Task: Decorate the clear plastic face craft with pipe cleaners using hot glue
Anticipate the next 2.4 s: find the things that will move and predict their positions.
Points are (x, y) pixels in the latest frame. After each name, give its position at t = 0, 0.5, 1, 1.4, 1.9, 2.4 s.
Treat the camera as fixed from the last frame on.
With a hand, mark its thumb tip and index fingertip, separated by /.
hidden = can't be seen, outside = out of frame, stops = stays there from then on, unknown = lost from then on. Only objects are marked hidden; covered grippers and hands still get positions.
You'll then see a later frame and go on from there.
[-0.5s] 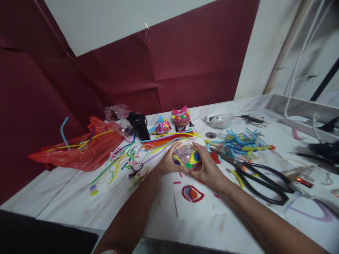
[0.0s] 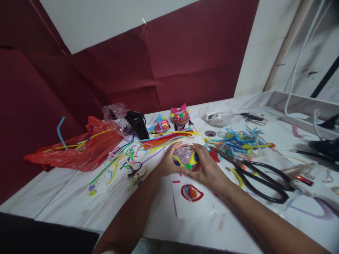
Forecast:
clear plastic face dome with pipe cleaner eyes and mouth: (186, 158) (185, 157) (184, 159) (184, 159) (185, 163) (191, 166)
left hand: (189, 172)/(182, 142) (189, 170)/(183, 142) (188, 165)/(183, 143) (187, 159)/(183, 143) (170, 145)/(179, 143) (176, 154)/(176, 141)
right hand: (185, 170)/(190, 146) (187, 169)/(189, 147) (184, 169)/(187, 151) (181, 169)/(186, 149) (186, 174)/(187, 152) (194, 177)/(193, 154)

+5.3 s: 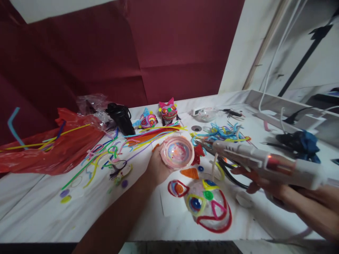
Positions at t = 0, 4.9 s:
clear plastic half-sphere with pink rim: (177, 152) (187, 159)
left hand: (166, 143)/(178, 141) (176, 148)/(181, 143)

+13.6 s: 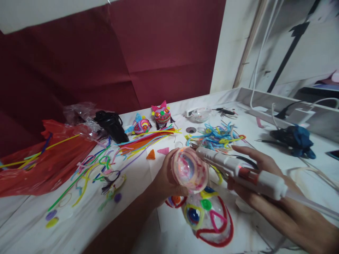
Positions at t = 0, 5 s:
clear plastic half-sphere with pink rim: (189, 170) (179, 157)
white hot glue gun: (244, 174) (279, 168)
left hand: (189, 196)/(181, 150) (170, 164)/(176, 146)
right hand: (241, 186)/(234, 151) (277, 173)/(276, 154)

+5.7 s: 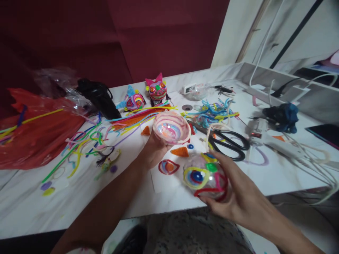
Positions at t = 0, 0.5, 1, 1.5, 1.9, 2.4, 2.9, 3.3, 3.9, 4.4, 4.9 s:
clear plastic face dome with pipe cleaner eyes and mouth: (206, 177) (226, 141) (195, 139) (192, 142) (192, 144) (193, 144) (193, 144) (194, 144) (192, 146) (189, 144) (185, 145)
clear plastic half-sphere with pink rim: (172, 128) (173, 132) (170, 135) (169, 139) (169, 141) (170, 141) (169, 141) (169, 141) (168, 139) (168, 135) (165, 137)
left hand: (165, 138)/(165, 116) (174, 150)/(168, 120) (183, 162)/(164, 120) (183, 169)/(167, 121) (184, 170)/(168, 122) (184, 169)/(171, 123) (184, 171)/(171, 123) (184, 172)/(173, 122) (179, 184)/(171, 122) (176, 180)/(173, 122) (182, 173)/(173, 124)
right hand: (204, 192)/(211, 151) (228, 163)/(236, 109) (187, 161)/(216, 118) (189, 162)/(208, 121) (190, 163)/(205, 122) (190, 163)/(205, 123) (192, 162)/(207, 122) (192, 163)/(206, 122) (189, 164)/(206, 123) (187, 162)/(199, 125) (187, 160)/(192, 129)

